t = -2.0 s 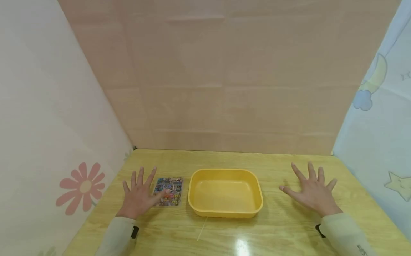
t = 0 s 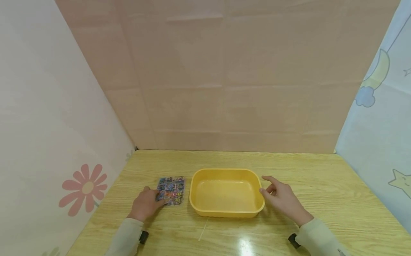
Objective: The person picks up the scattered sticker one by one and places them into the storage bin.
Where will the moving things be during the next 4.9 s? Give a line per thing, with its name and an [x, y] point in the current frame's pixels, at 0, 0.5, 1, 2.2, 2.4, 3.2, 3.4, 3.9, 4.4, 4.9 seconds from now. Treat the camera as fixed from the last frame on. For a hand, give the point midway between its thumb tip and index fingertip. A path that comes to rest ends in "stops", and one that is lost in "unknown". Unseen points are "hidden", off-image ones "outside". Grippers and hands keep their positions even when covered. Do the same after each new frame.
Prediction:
clear sticker sheet with blue cartoon figures: [171, 190] [172, 190] [171, 189] [171, 178] [172, 176] [183, 167] [191, 172] [203, 183] [213, 190] [218, 189]
left hand: [163, 201] [164, 201] [159, 192] [158, 184] [158, 182] [169, 174] [178, 178] [191, 183] [202, 190] [204, 194]

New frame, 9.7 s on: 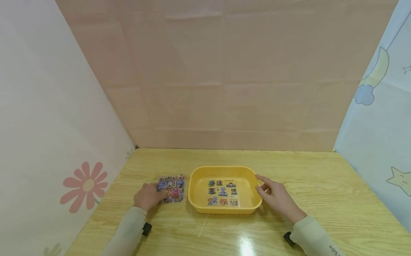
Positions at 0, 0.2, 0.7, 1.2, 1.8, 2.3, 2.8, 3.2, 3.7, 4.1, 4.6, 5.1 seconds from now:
clear sticker sheet with purple and pink pictures: [171, 188] [171, 187] [171, 188] [170, 188] [170, 186] [170, 182] [172, 175] [172, 171] [174, 167] [183, 166] [197, 174] [208, 183]
left hand: [164, 192] [164, 193] [161, 191] [158, 188] [157, 188] [155, 185] [158, 179] [157, 175] [160, 171] [169, 170] [185, 177] [197, 183]

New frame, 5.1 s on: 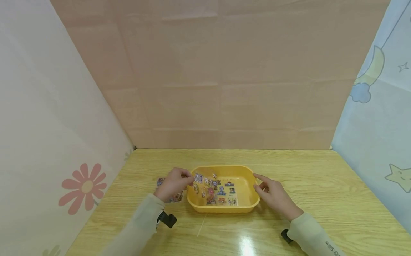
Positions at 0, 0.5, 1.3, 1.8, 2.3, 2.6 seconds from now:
clear sticker sheet with purple and pink pictures: [206, 183] [215, 188] [218, 191] stops
left hand: [196, 182] [203, 190] [207, 192] [206, 193] [205, 192] [208, 185]

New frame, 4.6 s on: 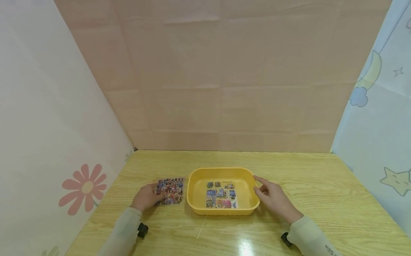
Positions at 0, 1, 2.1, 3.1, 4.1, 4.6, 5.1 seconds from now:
clear sticker sheet with small red and black figures: [170, 191] [171, 190] [170, 190] [169, 189] [168, 180] [169, 172] [175, 168]
left hand: [163, 192] [164, 193] [160, 191] [156, 190] [155, 179] [156, 173] [163, 169]

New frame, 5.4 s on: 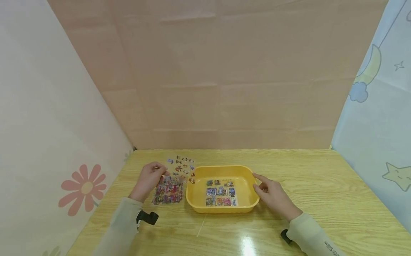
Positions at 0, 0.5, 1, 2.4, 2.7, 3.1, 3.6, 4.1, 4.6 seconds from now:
clear sticker sheet with small red and black figures: [180, 169] [190, 173] [200, 177] [218, 189] [220, 192] [221, 192] [221, 192] [226, 192] [226, 192]
left hand: [168, 170] [178, 173] [190, 180] [207, 189] [208, 191] [209, 193] [209, 194] [207, 189] [186, 174]

